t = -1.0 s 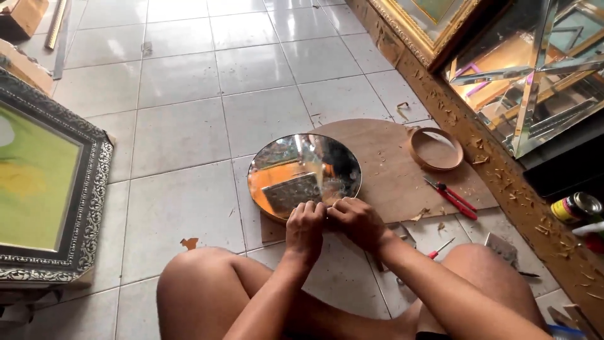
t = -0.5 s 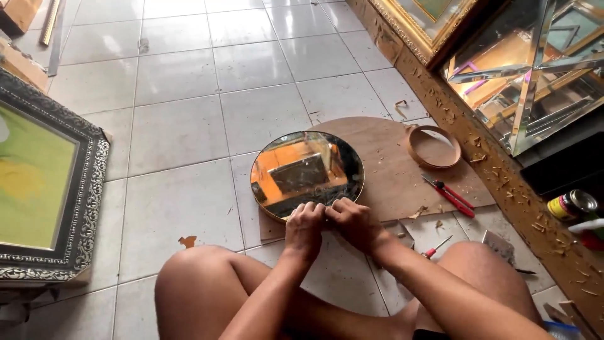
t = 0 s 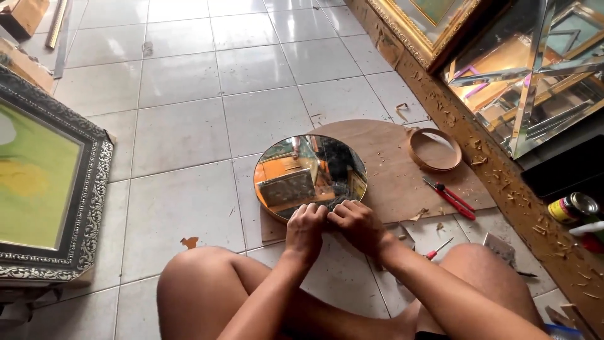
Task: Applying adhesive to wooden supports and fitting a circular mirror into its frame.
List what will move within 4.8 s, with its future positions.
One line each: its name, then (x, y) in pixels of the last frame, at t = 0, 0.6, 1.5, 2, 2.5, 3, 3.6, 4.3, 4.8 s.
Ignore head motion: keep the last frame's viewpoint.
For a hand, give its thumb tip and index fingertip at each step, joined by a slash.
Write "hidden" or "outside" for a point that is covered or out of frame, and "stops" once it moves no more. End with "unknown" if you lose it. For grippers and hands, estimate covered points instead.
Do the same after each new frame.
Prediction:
round mirror in wooden frame: (311, 178) (313, 178) (313, 178) (312, 179) (313, 177) (311, 176) (310, 179) (310, 177) (328, 173)
left hand: (315, 224)/(320, 220) (319, 220)/(324, 217) (328, 216)/(325, 219) (324, 218)/(320, 219) (322, 215)/(322, 215) (323, 220)/(326, 218) (327, 214)/(327, 216) (325, 214)/(328, 215) (326, 210)/(331, 203)
right hand: (331, 219)/(337, 222) (333, 216)/(337, 218) (339, 215)/(343, 215) (344, 207)/(349, 212) (342, 219)/(361, 208) (336, 208)/(338, 216) (334, 208)/(337, 217) (359, 191)/(353, 200) (380, 185)/(376, 192)

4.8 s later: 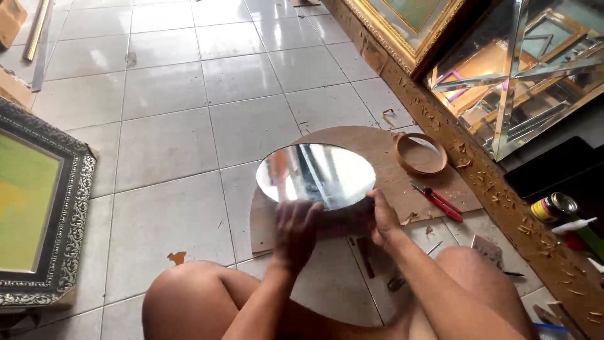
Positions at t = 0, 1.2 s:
left hand: (316, 218)/(320, 210) (291, 208)/(284, 210)
right hand: (368, 190)/(365, 197) (355, 200)/(353, 213)

